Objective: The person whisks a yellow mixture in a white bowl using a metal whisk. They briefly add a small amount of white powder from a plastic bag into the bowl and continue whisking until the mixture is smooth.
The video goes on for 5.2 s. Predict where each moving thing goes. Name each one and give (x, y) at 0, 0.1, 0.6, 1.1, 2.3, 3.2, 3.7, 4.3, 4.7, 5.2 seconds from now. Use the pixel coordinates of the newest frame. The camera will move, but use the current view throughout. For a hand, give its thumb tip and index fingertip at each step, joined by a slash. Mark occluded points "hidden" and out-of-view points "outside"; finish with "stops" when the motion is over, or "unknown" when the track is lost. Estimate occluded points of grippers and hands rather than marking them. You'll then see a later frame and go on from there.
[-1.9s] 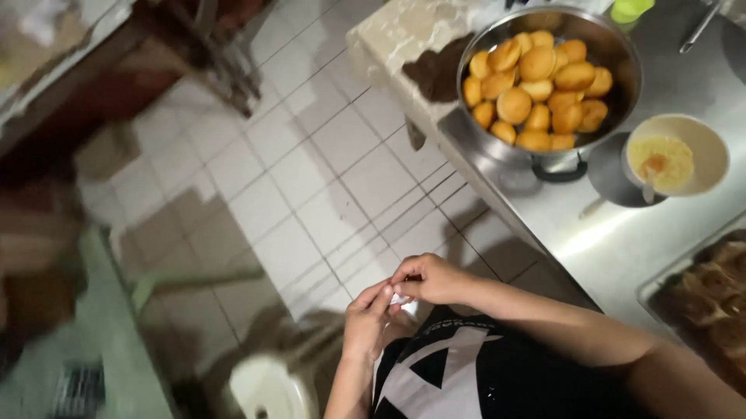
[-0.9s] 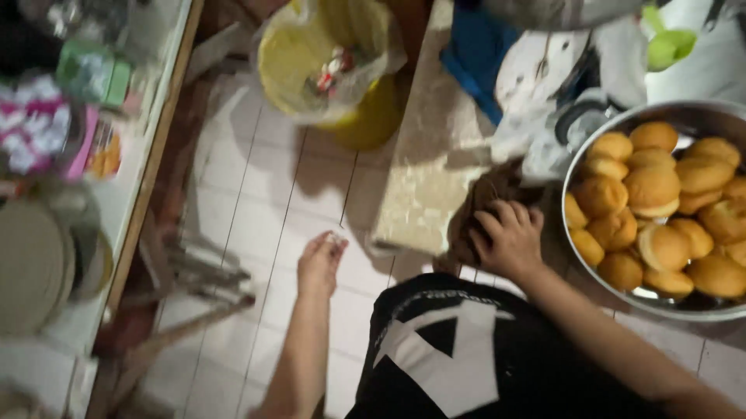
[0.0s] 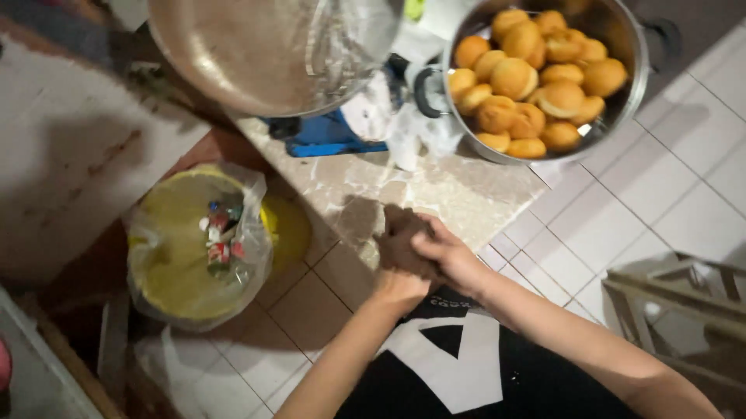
brown cloth: (403, 239) (416, 239) (430, 234) (375, 241) (384, 235) stops
left hand: (430, 261)/(413, 231) (436, 264)/(425, 249) (410, 247)/(408, 257) (368, 218)/(333, 223) outside outside outside outside outside outside
right hand: (408, 234)/(411, 213) (420, 231)/(420, 215) (439, 216)/(434, 223) (487, 298)/(458, 257) outside outside outside outside outside outside

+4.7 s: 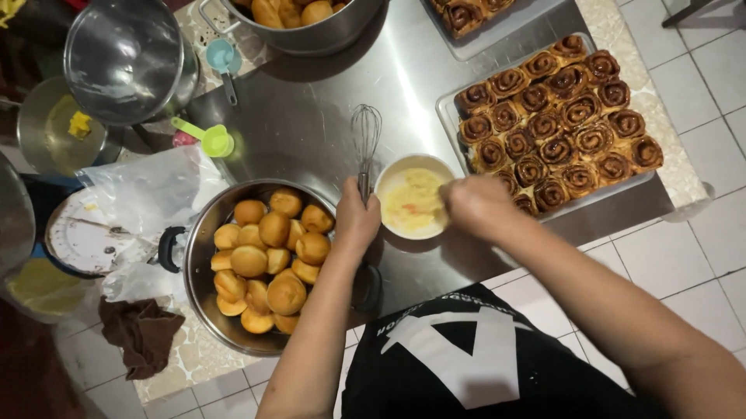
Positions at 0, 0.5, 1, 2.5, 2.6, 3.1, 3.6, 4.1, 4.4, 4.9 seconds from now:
small metal whisk: (365, 157) (370, 163) (372, 165) (373, 167) (373, 167) (370, 168) (366, 189) (385, 203) (441, 219) (444, 208)
orange silicone brush with clear handle: (427, 209) (424, 212) (442, 212) (449, 190) (433, 197) (460, 219) (486, 216) (483, 226) (462, 226) (428, 213)
left hand: (375, 197)/(364, 185) (376, 201)/(368, 192) (375, 201)/(368, 193) (378, 202)/(368, 193) (378, 201)/(369, 192) (376, 202)/(366, 193) (377, 220)/(367, 217) (398, 229)/(395, 231) (459, 236)/(458, 233) (454, 215)/(474, 219)
right hand: (454, 212)/(456, 215) (448, 196)/(452, 199) (454, 222)/(456, 223) (457, 195)/(465, 195) (443, 213)/(444, 217) (496, 240)/(487, 229) (529, 233)/(516, 224) (523, 238)/(521, 231) (502, 246)/(492, 235) (465, 245)/(461, 231)

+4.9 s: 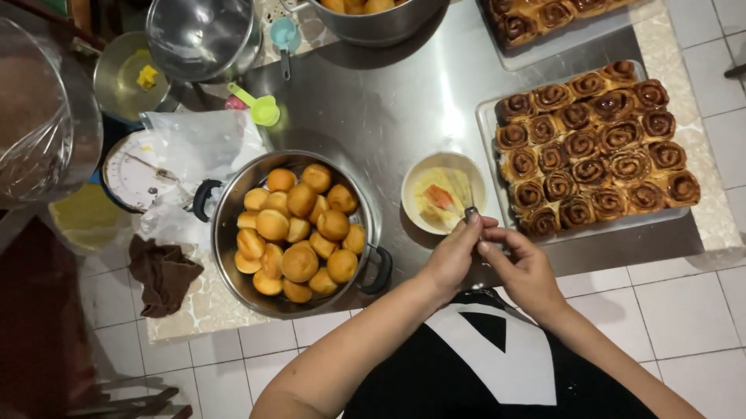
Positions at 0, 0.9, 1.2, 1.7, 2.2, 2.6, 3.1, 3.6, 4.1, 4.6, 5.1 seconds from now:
small metal whisk: (467, 203) (457, 205) (456, 215) (463, 211) (465, 206) (456, 208) (469, 204) (483, 243) (481, 205) (499, 227) (476, 228)
orange silicone brush with clear handle: (451, 206) (321, 82) (291, 62) (294, 51) (289, 47) stops
white bowl of yellow mixture: (443, 193) (443, 193) (443, 193) (443, 193) (443, 193) (451, 188) (450, 215) (449, 236) stops
left hand: (476, 214)/(494, 223) (328, 115)/(320, 109) (297, 87)/(289, 81) (299, 69)/(295, 68) (373, 144)/(373, 139) (427, 186)/(414, 186) (424, 225)/(409, 227) (421, 289)/(421, 286) outside outside outside
right hand: (482, 243)/(480, 230) (473, 220)/(472, 211) (468, 234)/(467, 224) (472, 229)/(471, 219) (473, 222)/(476, 211) (467, 221)/(466, 212) (483, 211)/(487, 194) (483, 240)/(491, 238) (470, 216)/(483, 212) (508, 214)/(521, 226) (488, 222)/(497, 223)

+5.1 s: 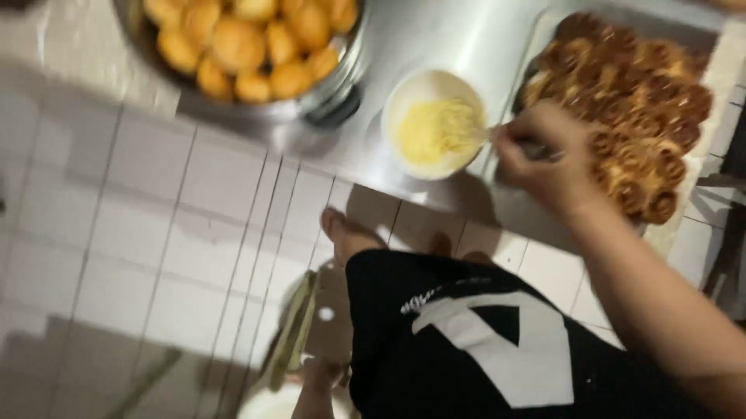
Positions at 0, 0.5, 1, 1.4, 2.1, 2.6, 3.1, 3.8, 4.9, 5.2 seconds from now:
small metal whisk: (480, 134) (470, 109) (460, 132) (452, 158) (475, 186) (459, 201) (463, 206) (468, 215) (457, 235) (436, 235)
white bowl of yellow mixture: (434, 123) (434, 123) (434, 123) (436, 135) (438, 157) (440, 172) (443, 173) (435, 193) (421, 191) (424, 194)
left hand: (341, 385)/(337, 363) (314, 266)/(307, 263) (315, 219)/(319, 219) (389, 144)/(391, 119) (397, 124)/(420, 116) (400, 130)/(427, 126) (403, 127)/(436, 136) (401, 146)/(429, 147) (381, 146)/(405, 143) (390, 148)/(415, 150)
right hand: (498, 133)/(507, 138) (472, 121)/(482, 131) (468, 147)/(473, 160) (471, 156)/(475, 176) (480, 179)/(486, 193) (470, 206)/(470, 220) (463, 209)/(470, 227) (472, 220)/(474, 235) (468, 245)/(461, 273) (440, 242)/(446, 264)

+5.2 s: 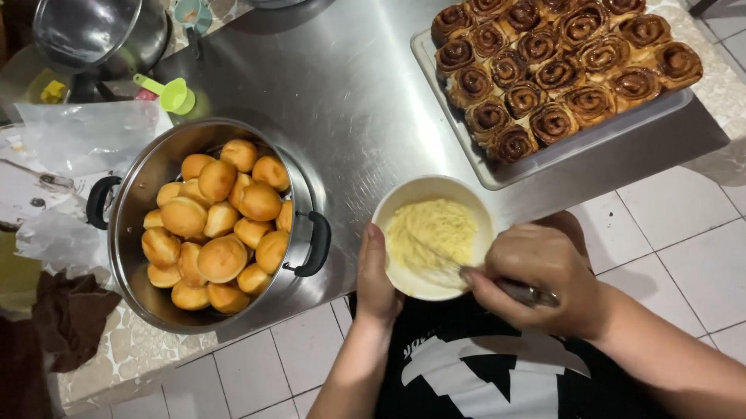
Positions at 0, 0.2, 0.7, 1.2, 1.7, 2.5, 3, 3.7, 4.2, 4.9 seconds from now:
small metal whisk: (457, 270) (460, 226) (465, 215) (470, 222) (468, 234) (463, 221) (434, 242) (457, 198) (434, 205) (429, 228)
white bowl of yellow mixture: (431, 237) (417, 224) (417, 220) (420, 223) (421, 226) (419, 222) (412, 221) (418, 222) (414, 220) (408, 217)
left hand: (370, 226)/(397, 208) (359, 219)/(382, 203) (363, 204)/(389, 193) (372, 202)/(393, 189) (373, 203)/(396, 193) (370, 198)/(393, 188) (366, 193)/(395, 195) (372, 198)/(396, 192) (364, 197)/(391, 194) (360, 197)/(390, 201)
right hand: (465, 275)/(493, 290) (460, 238)/(477, 251) (467, 207)/(495, 231) (473, 211)/(501, 235) (474, 229)/(495, 247) (467, 215)/(490, 234) (440, 252)/(461, 253) (453, 196)/(481, 205) (435, 210)/(448, 217) (431, 223)/(458, 234)

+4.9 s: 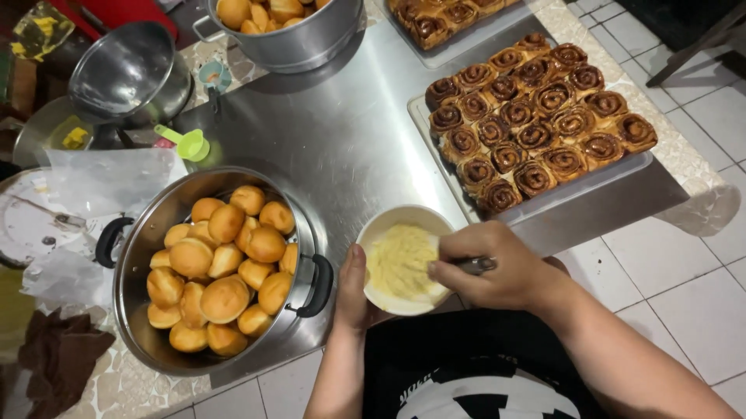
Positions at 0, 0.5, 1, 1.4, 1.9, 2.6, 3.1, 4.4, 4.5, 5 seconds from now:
small metal whisk: (427, 270) (442, 244) (450, 275) (450, 245) (434, 277) (438, 286) (441, 245) (433, 250) (426, 284) (463, 242)
left hand: (363, 239)/(390, 243) (368, 242)/(390, 240) (369, 245)/(394, 235) (370, 249)/(387, 230) (365, 250)/(374, 231) (359, 251)/(380, 242) (364, 248)/(382, 239) (367, 249)/(383, 234) (364, 255)/(381, 239) (371, 247)/(387, 229)
right hand: (429, 266)/(454, 276) (443, 242)/(458, 252) (455, 270)/(475, 274) (449, 243)/(470, 252) (441, 279)/(454, 286) (444, 281)/(470, 293) (447, 243)/(455, 252) (430, 256)/(447, 259) (431, 286)/(451, 293) (464, 229)/(481, 239)

